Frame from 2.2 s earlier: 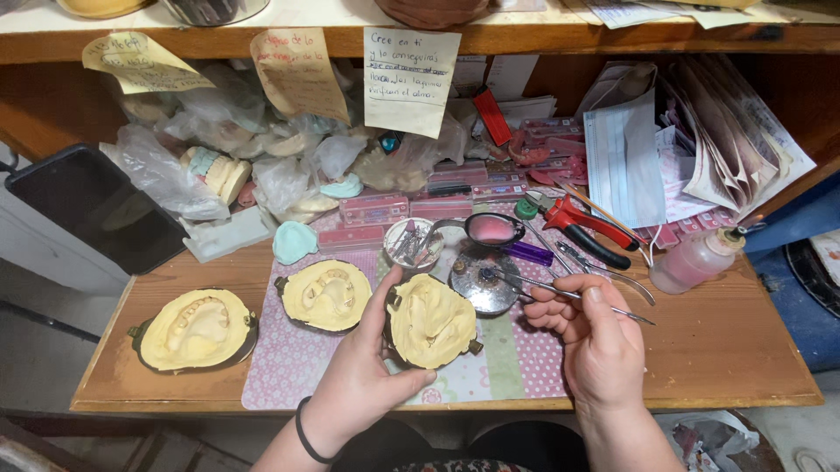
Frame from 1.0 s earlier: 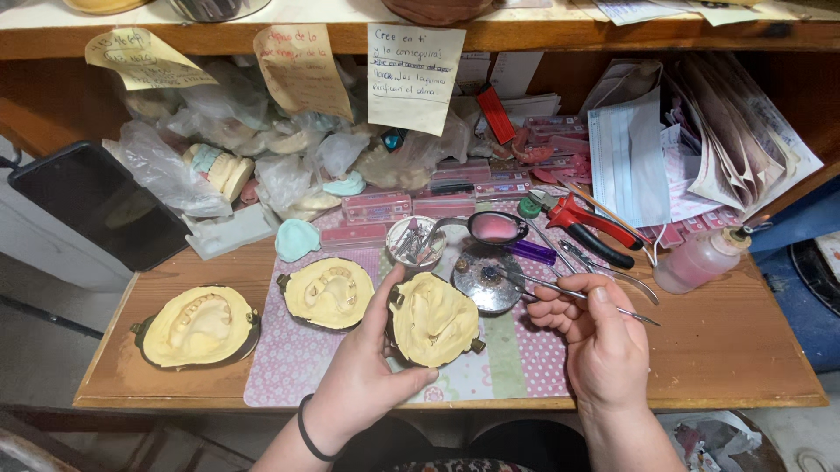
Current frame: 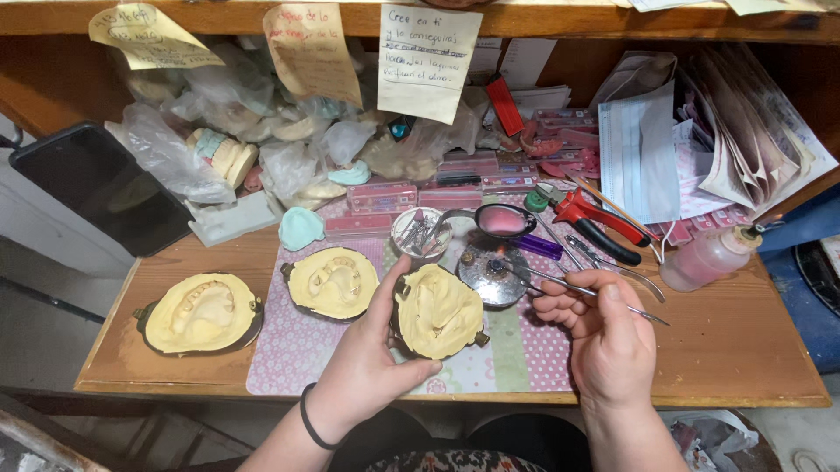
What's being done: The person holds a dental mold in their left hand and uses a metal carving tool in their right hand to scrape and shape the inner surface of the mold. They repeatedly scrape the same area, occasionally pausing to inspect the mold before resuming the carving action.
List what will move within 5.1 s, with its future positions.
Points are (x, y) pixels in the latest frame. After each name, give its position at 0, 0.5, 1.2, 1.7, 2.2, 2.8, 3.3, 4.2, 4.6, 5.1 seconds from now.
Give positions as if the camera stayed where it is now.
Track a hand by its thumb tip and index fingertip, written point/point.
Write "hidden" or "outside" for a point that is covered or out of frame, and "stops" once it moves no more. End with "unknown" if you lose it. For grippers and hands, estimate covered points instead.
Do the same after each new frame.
metal dental flask with yellow plaster mold: (438, 312) (438, 314) (436, 316) (435, 316) (435, 315) (434, 316) (435, 317) (433, 315) (426, 340) (420, 328)
thin metal carving tool: (587, 291) (521, 367) (511, 346) (495, 329) (493, 337) (498, 319) (509, 351) (541, 359) (589, 299) (577, 294)
left hand: (435, 364)/(406, 259) (431, 366)/(410, 263) (429, 370)/(414, 264) (429, 368)/(410, 263) (428, 369)/(409, 264) (426, 369)/(411, 266) (426, 369)/(409, 266) (431, 374)/(405, 260) (377, 345)/(390, 311) (395, 367)/(381, 293)
right hand: (606, 285)/(573, 282) (539, 373)/(516, 364) (509, 334)/(492, 351) (481, 314)/(480, 340) (486, 338)/(464, 348) (487, 310)/(473, 328) (498, 343)/(474, 339) (567, 351)/(543, 360) (589, 293)/(571, 284) (585, 288)/(561, 280)

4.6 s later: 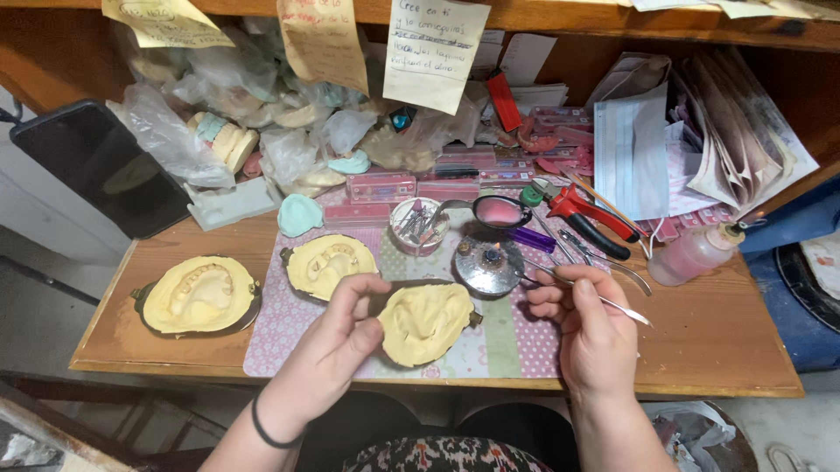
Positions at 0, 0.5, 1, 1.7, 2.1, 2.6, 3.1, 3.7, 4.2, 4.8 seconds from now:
metal dental flask with yellow plaster mold: (424, 321) (418, 311) (419, 321) (425, 315) (427, 311) (429, 307) stops
left hand: (377, 324)/(389, 294) (393, 347)/(380, 277) (414, 395)/(399, 282) (430, 388)/(407, 260) (432, 388)/(413, 260) (437, 388)/(411, 249) (435, 376)/(413, 244) (436, 375)/(408, 246) stops

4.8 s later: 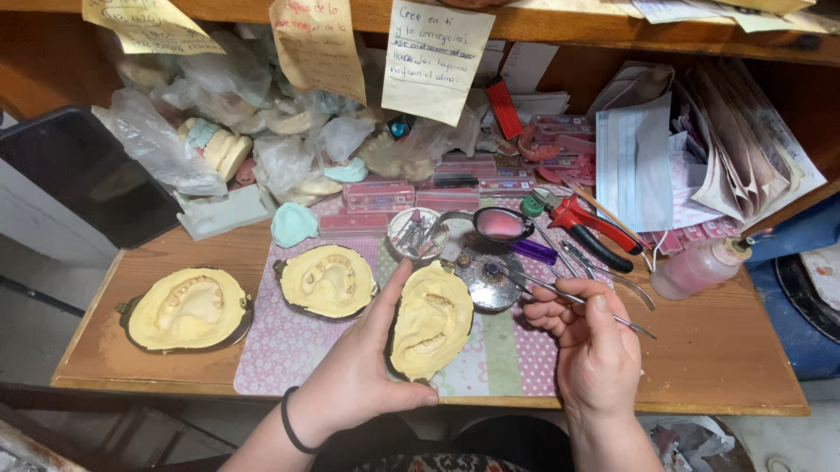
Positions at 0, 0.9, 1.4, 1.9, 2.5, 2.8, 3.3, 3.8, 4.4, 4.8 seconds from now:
thin metal carving tool: (579, 300) (579, 301) (579, 301) (580, 302) (582, 302) (582, 302) (581, 302) (554, 356) (529, 353) (530, 352)
right hand: (595, 297)/(563, 288) (594, 297)/(563, 289) (593, 297)/(564, 289) (596, 297)/(564, 290) (594, 297)/(565, 289) (595, 296)/(564, 288) (594, 297)/(565, 289) (573, 352)/(544, 351) (543, 350)/(520, 353) (536, 348)/(516, 355)

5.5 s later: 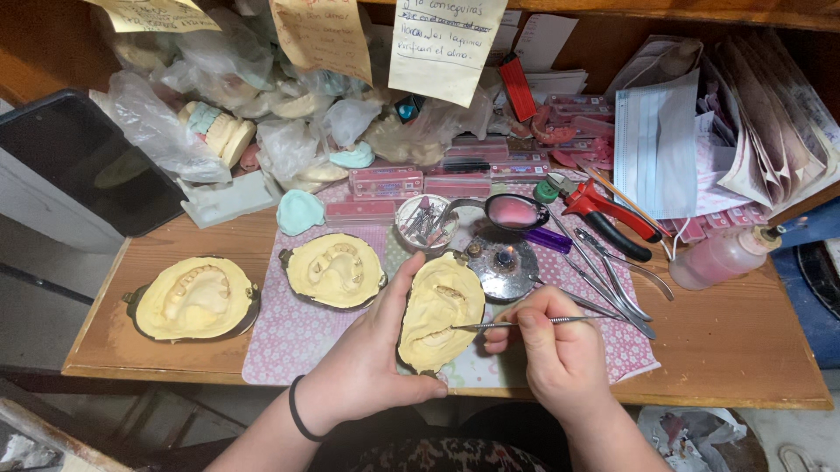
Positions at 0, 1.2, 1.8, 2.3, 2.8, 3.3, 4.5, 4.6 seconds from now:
thin metal carving tool: (532, 323) (534, 325) (542, 357) (537, 371) (525, 384) (539, 341) (538, 362) (538, 360)
right hand: (524, 307)/(515, 326) (524, 319)/(502, 321) (542, 348)/(517, 348) (538, 368)/(518, 357) (515, 380)/(502, 370) (534, 331)/(513, 336) (539, 361)/(517, 352) (539, 359)/(517, 351)

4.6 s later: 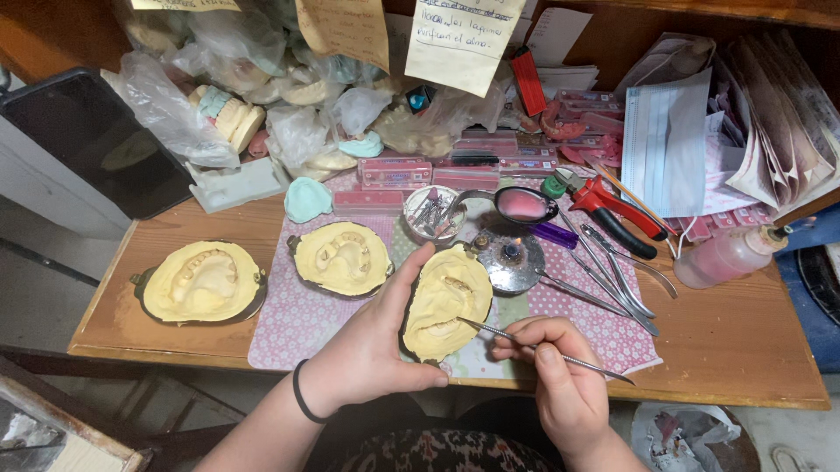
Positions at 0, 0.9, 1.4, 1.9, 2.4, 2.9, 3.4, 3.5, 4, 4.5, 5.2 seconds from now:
thin metal carving tool: (543, 350) (547, 352) (550, 351) (538, 367) (535, 366) (545, 330) (546, 351) (546, 351) (552, 337) (539, 313) (545, 331)
right hand: (545, 349)/(523, 340) (548, 347)/(527, 344) (553, 344)/(531, 343) (536, 362)/(517, 354) (531, 360)/(504, 356) (548, 322)/(518, 324) (544, 347)/(514, 342) (549, 350)/(517, 345) (551, 330)/(524, 330) (543, 297)/(515, 310) (551, 326)/(520, 324)

